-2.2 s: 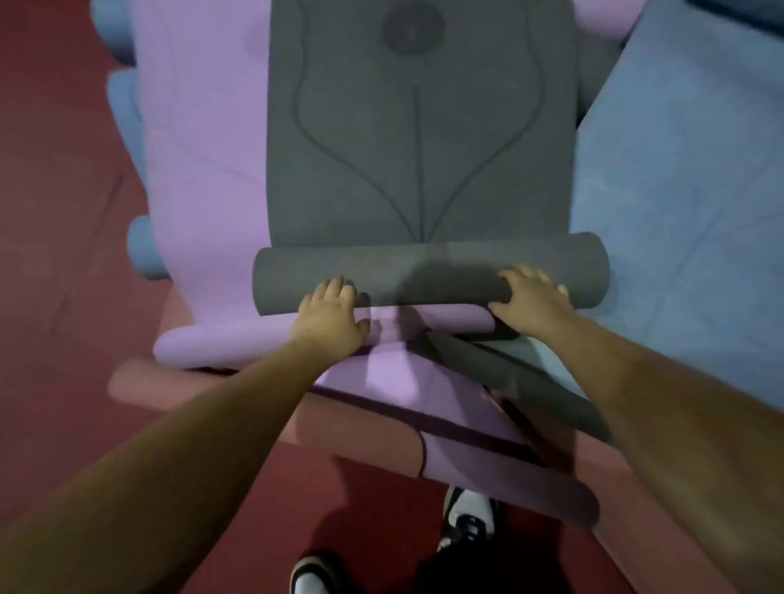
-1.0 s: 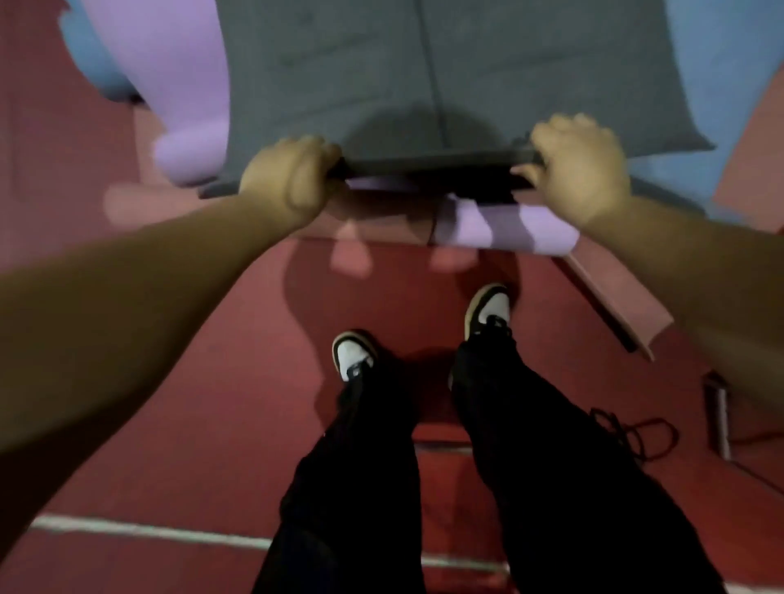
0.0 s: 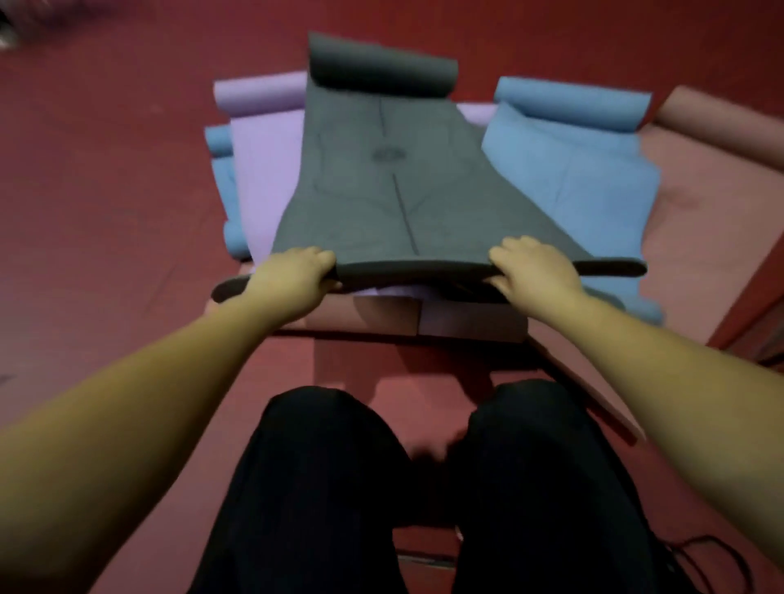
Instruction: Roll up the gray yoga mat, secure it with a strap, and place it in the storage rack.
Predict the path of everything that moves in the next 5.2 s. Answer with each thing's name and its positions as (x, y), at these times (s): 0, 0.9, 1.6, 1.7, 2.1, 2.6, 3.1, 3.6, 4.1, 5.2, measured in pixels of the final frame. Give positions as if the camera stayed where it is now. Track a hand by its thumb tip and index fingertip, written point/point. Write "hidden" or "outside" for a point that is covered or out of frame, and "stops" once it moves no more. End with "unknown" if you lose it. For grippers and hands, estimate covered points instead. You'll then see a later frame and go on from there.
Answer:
gray yoga mat: (398, 184) (381, 294) (386, 308) (387, 309) (386, 312) (387, 309) (387, 317) (382, 315) (385, 311) (382, 297)
left hand: (339, 277)/(321, 269) (298, 351)/(288, 351) (362, 460)/(324, 405) (363, 450)/(319, 431) (366, 439)/(324, 422) (331, 402)/(297, 425) (324, 376)/(305, 392) (322, 384)/(307, 393) (324, 381)/(312, 384) (324, 341)/(314, 363)
right hand: (490, 278)/(503, 265) (496, 371)/(536, 395) (468, 397)/(493, 403) (465, 396)/(500, 403) (508, 426)/(522, 401) (503, 380)/(522, 398) (498, 388)/(518, 405) (477, 384)/(513, 393) (500, 396)/(536, 422) (487, 343)/(515, 368)

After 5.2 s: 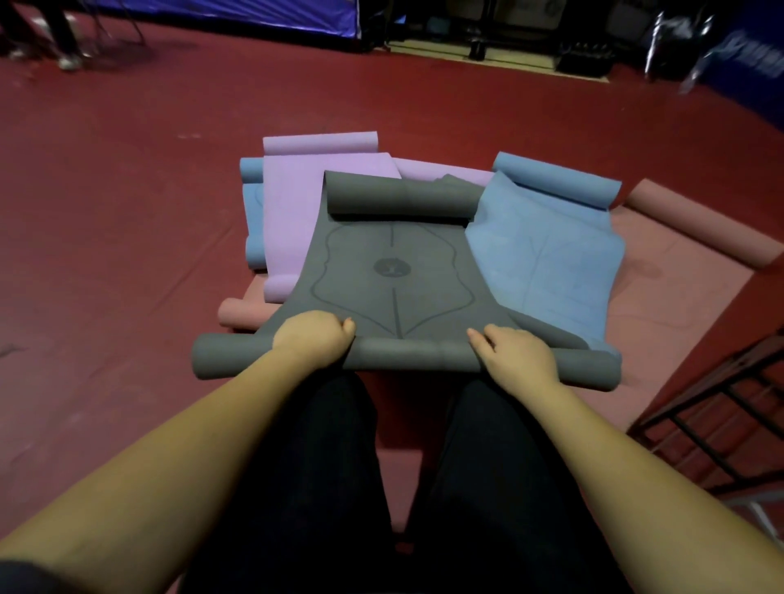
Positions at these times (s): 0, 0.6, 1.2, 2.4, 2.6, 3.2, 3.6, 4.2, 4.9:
gray yoga mat: (396, 287) (394, 300) (392, 295) (400, 310) (401, 313) (394, 316) (397, 316) (400, 331) (400, 322)
left hand: (346, 315)/(332, 336) (340, 336)/(325, 347) (351, 347)/(327, 368) (347, 333)/(340, 341) (352, 330)/(339, 348) (360, 328)/(336, 354) (361, 314)/(340, 323) (354, 328)/(335, 344) (352, 313)/(335, 331)
right hand: (472, 329)/(492, 352) (465, 344)/(479, 359) (456, 343)/(479, 359) (486, 337)/(504, 367) (480, 339)/(493, 360) (478, 316)/(499, 345) (473, 329)/(490, 352) (473, 334)/(494, 365) (480, 323)/(491, 341)

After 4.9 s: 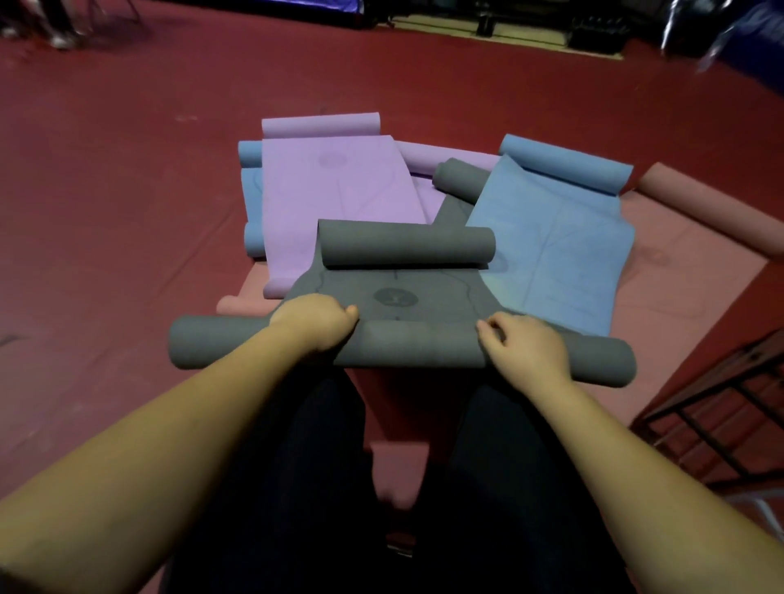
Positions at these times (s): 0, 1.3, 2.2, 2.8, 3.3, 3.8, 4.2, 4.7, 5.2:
gray yoga mat: (399, 316) (402, 339) (403, 332) (404, 331) (401, 345) (402, 341) (402, 336) (402, 337) (399, 354)
left hand: (349, 307)/(332, 325) (341, 321)/(320, 344) (358, 340)/(328, 355) (364, 305)/(335, 332) (355, 313)/(332, 325) (346, 295)/(334, 315) (356, 321)/(326, 349) (356, 302)/(332, 325) (347, 322)/(325, 332)
right hand: (483, 318)/(494, 336) (475, 329)/(490, 348) (472, 313)/(491, 342) (464, 312)/(478, 320) (477, 326)/(494, 346) (467, 324)/(488, 344) (464, 304)/(479, 328) (458, 307)/(470, 317) (474, 313)/(494, 337)

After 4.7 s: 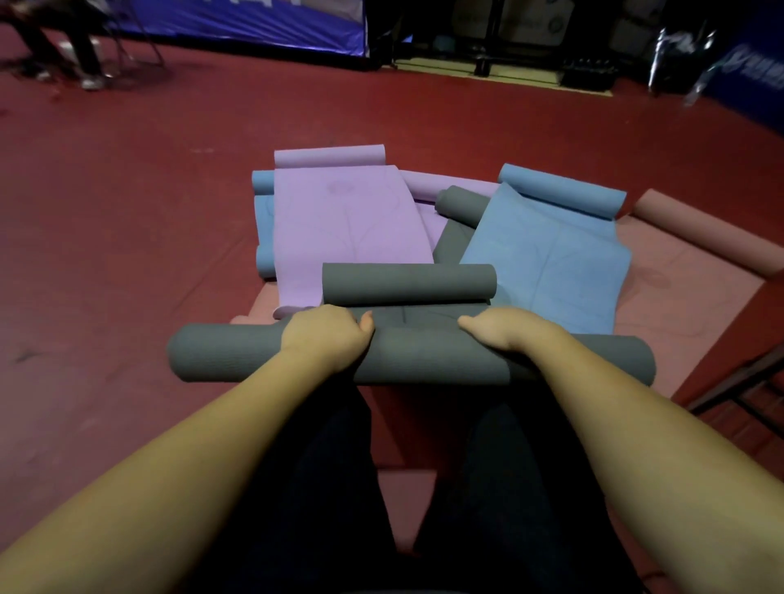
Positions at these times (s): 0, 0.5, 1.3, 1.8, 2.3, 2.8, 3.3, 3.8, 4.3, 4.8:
left hand: (368, 309)/(345, 331) (359, 328)/(338, 339) (367, 336)/(340, 350) (370, 308)/(347, 331) (364, 315)/(341, 325) (370, 309)/(355, 323) (365, 332)/(340, 345) (363, 308)/(342, 329) (358, 308)/(341, 320) (364, 310)/(344, 314)
right hand: (462, 315)/(472, 325) (476, 318)/(495, 341) (456, 310)/(476, 336) (451, 309)/(464, 320) (460, 303)/(478, 330) (454, 335)/(474, 341) (447, 307)/(464, 330) (445, 309)/(457, 322) (460, 299)/(479, 323) (452, 325)/(474, 335)

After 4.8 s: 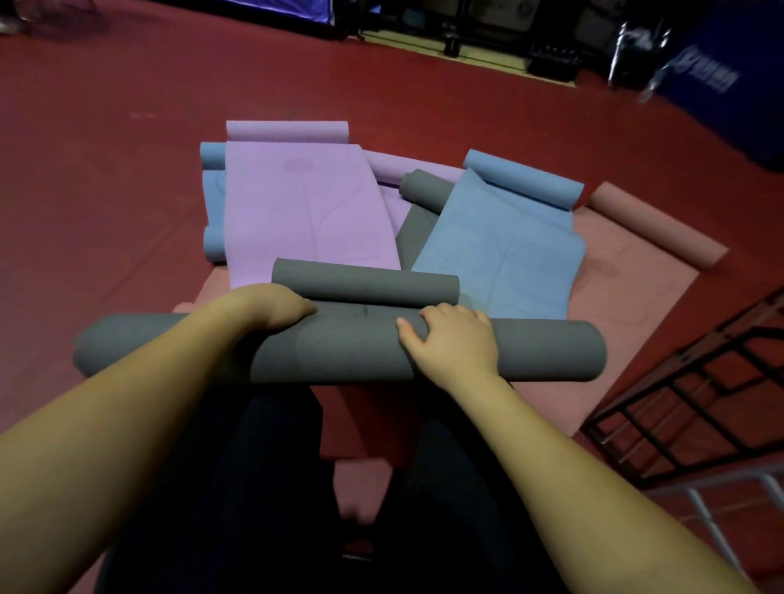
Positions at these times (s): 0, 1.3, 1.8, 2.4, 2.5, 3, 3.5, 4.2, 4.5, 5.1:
gray yoga mat: (349, 342) (370, 354) (358, 341) (363, 333) (364, 333) (366, 361) (358, 351) (364, 341) (368, 337) (365, 358)
left hand: (312, 304)/(290, 306) (306, 310)/(280, 331) (311, 320)/(291, 329) (314, 305)/(287, 329) (313, 302)/(287, 327) (303, 304)/(275, 319) (308, 306)/(284, 306) (313, 310)/(286, 330) (310, 290)/(287, 311) (307, 296)/(282, 311)
right hand: (404, 321)/(428, 330) (399, 317)/(415, 327) (406, 322)/(425, 324) (404, 295)/(423, 313) (403, 294)/(422, 310) (400, 318)/(410, 333) (400, 314)/(423, 326) (397, 294)/(419, 314) (385, 294)/(409, 305) (393, 299)/(408, 322)

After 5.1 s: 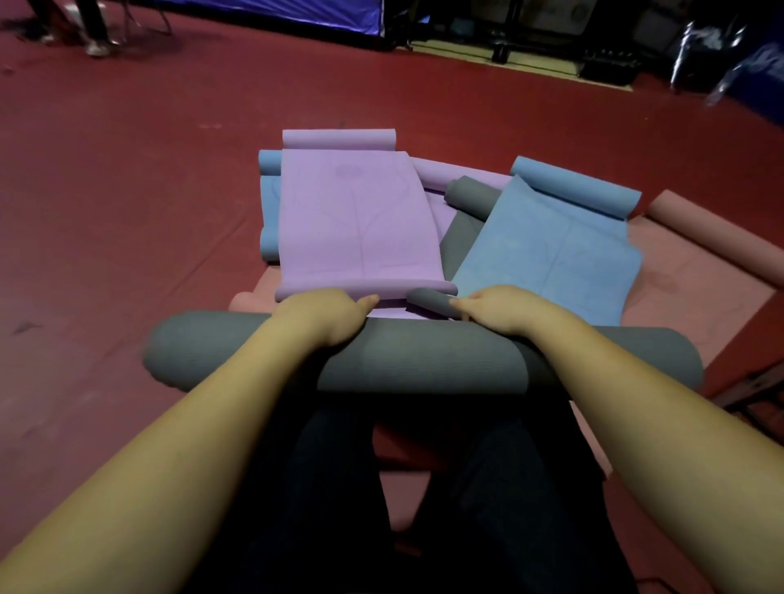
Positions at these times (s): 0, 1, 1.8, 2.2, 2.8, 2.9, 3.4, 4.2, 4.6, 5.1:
gray yoga mat: (423, 356) (424, 338) (434, 360) (427, 341) (432, 337) (434, 335) (439, 362) (433, 347) (430, 338) (429, 331)
left hand: (372, 294)/(345, 308) (378, 399)/(359, 319) (362, 401)/(376, 314) (362, 360)/(384, 319) (359, 394)/(372, 306) (361, 380)/(379, 293) (375, 404)/(392, 313) (376, 356)/(394, 327) (390, 366)/(384, 302) (376, 366)/(385, 289)
right hand: (452, 301)/(465, 325) (457, 294)/(478, 315) (454, 317)/(465, 326) (464, 300)/(481, 321) (451, 291)/(476, 315) (449, 291)/(477, 309) (466, 318)/(478, 329) (469, 300)/(483, 321) (454, 293)/(472, 300) (456, 279)/(469, 299)

